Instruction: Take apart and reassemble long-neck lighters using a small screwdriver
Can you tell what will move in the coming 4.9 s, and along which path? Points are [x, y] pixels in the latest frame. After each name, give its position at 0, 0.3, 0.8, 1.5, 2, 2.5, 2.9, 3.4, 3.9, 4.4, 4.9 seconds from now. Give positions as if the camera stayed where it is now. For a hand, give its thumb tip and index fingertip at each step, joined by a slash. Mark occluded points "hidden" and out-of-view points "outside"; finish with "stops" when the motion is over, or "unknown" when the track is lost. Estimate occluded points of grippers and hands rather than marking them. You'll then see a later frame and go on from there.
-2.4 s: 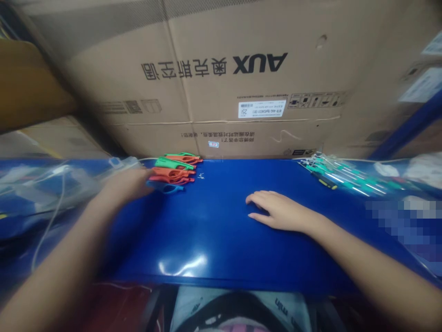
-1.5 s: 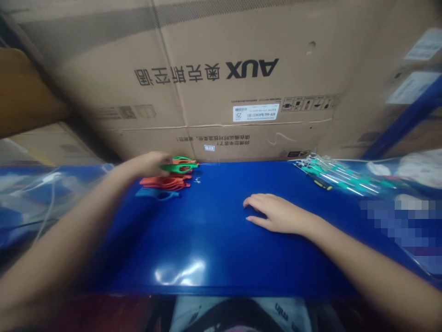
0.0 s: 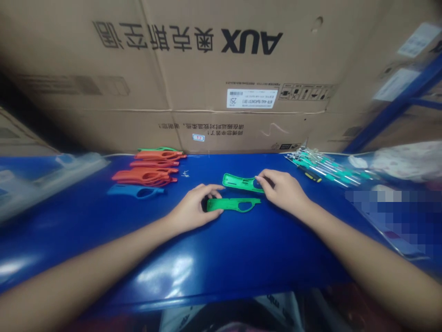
green lighter shell half, outer side up: [233, 205] [227, 199] [232, 198] [239, 196] [236, 194] [229, 190] [228, 190] [229, 189] [231, 189] [229, 188] [228, 189]
green lighter shell half, inner side up: [242, 183] [236, 217] [235, 217] [240, 212] [239, 210] [230, 206] [231, 204] [229, 205] [229, 204] [227, 203] [225, 203]
metal lighter neck with wires: hidden hidden hidden hidden hidden [314, 153] [257, 184] [254, 189] [270, 178] [295, 172] [269, 170]
small black and yellow screwdriver: [311, 175] [311, 175] [311, 175] [311, 175] [311, 175] [311, 175] [299, 177] [278, 171] [285, 168] [291, 165] [298, 168]
left hand: [220, 210]/[225, 190] [220, 206]/[222, 190] [225, 216]/[232, 208] [227, 217]/[233, 206] [226, 219]/[232, 208] [220, 214]/[225, 205] [224, 211]/[230, 197] [223, 212]/[227, 203] [222, 212]/[227, 201] [222, 212]/[228, 196] [219, 210]/[227, 195]
right hand: [258, 178]/[258, 185] [248, 201]/[253, 207] [248, 208]/[246, 206] [325, 173]/[325, 169] [321, 173]/[320, 168] [313, 157]/[314, 156] [262, 188]/[259, 187] [257, 189]/[258, 192] [272, 178]/[281, 185] [286, 171]/[294, 174] [272, 173]/[269, 180]

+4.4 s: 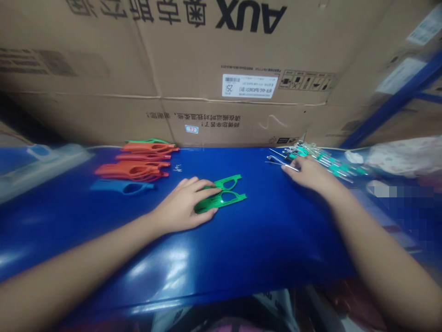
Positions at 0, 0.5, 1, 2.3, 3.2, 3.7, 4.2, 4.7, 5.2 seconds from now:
metal lighter neck with wires: [291, 167] [266, 165] [246, 196] [245, 204] [245, 205] [245, 206] stops
small black and yellow screwdriver: [288, 160] [297, 163] stops
left hand: [215, 210]/[222, 192] [213, 207]/[222, 192] [215, 206]/[220, 193] [214, 210]/[222, 198] [216, 205]/[223, 198] [218, 201]/[219, 200] [218, 199]/[219, 200] [219, 212]/[221, 201] [216, 204]/[222, 202]
right hand: [283, 166]/[291, 169] [269, 168]/[266, 176] [250, 196]/[248, 200] [249, 204]/[244, 206] [244, 205]/[250, 206] [245, 206]/[251, 208] [244, 206]/[251, 208] [247, 205]/[253, 206] [247, 208]/[254, 209]

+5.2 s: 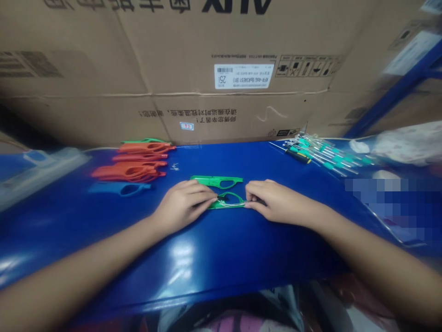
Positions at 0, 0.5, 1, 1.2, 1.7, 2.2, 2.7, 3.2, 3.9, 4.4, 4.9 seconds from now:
green lighter shell half, inner side up: [221, 202] [220, 203] [224, 205] [222, 204] [223, 204] [227, 207] [224, 208] [225, 208] [228, 207] [223, 199] [219, 196]
metal lighter neck with wires: [247, 204] [247, 204] [244, 205] [248, 201] [247, 201] [250, 201] [249, 205] [250, 205] [251, 205] [255, 197] [250, 195]
left hand: [214, 202]/[220, 199] [214, 202]/[216, 202] [217, 214]/[222, 203] [218, 212]/[225, 199] [218, 212]/[226, 200] [220, 216]/[230, 204] [221, 218]/[232, 196] [221, 219]/[233, 201] [222, 217]/[232, 206] [216, 205]/[225, 195] [211, 206]/[219, 197]
right hand: [246, 204]/[253, 205] [247, 205]/[253, 206] [240, 210]/[230, 197] [239, 214]/[225, 197] [239, 209]/[227, 197] [237, 203]/[235, 202] [239, 199]/[242, 204] [238, 199]/[241, 203] [237, 200]/[240, 203] [235, 216]/[222, 196] [245, 196]/[241, 195]

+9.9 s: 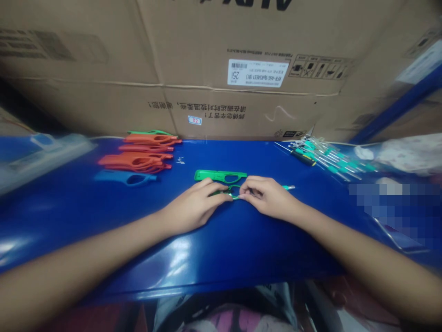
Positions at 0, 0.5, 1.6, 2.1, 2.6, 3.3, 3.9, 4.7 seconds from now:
left hand: [220, 203]/[232, 200] [221, 203]/[233, 200] [221, 203]/[232, 201] [221, 204]/[231, 201] [221, 204]/[232, 200] [221, 203]/[233, 200] [204, 185]/[209, 179] [203, 182]/[213, 171]
right hand: [241, 195]/[242, 198] [245, 195]/[245, 199] [243, 198]/[238, 200] [243, 197]/[237, 200] [243, 196]/[237, 200] [244, 197]/[238, 200] [254, 189]/[248, 186] [256, 198]/[255, 195]

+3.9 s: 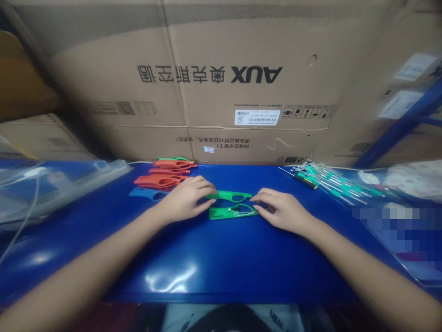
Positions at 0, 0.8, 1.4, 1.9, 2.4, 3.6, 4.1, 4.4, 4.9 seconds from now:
metal lighter neck with wires: [261, 211] [263, 212] [271, 213] [271, 213] [271, 213] [274, 211] [263, 214] stops
left hand: [215, 202]/[219, 197] [214, 200]/[223, 190] [214, 200]/[222, 197] [222, 222]/[231, 218] [222, 221]/[231, 218] [231, 211]/[235, 212] [231, 212]/[229, 212] [233, 218]/[235, 213] [231, 216]/[236, 204]
right hand: [257, 207]/[252, 205] [259, 216]/[259, 214] [303, 176]/[305, 171] [317, 177]/[317, 171] [314, 177]/[312, 176] [241, 228]/[228, 220] [242, 218]/[241, 216] stops

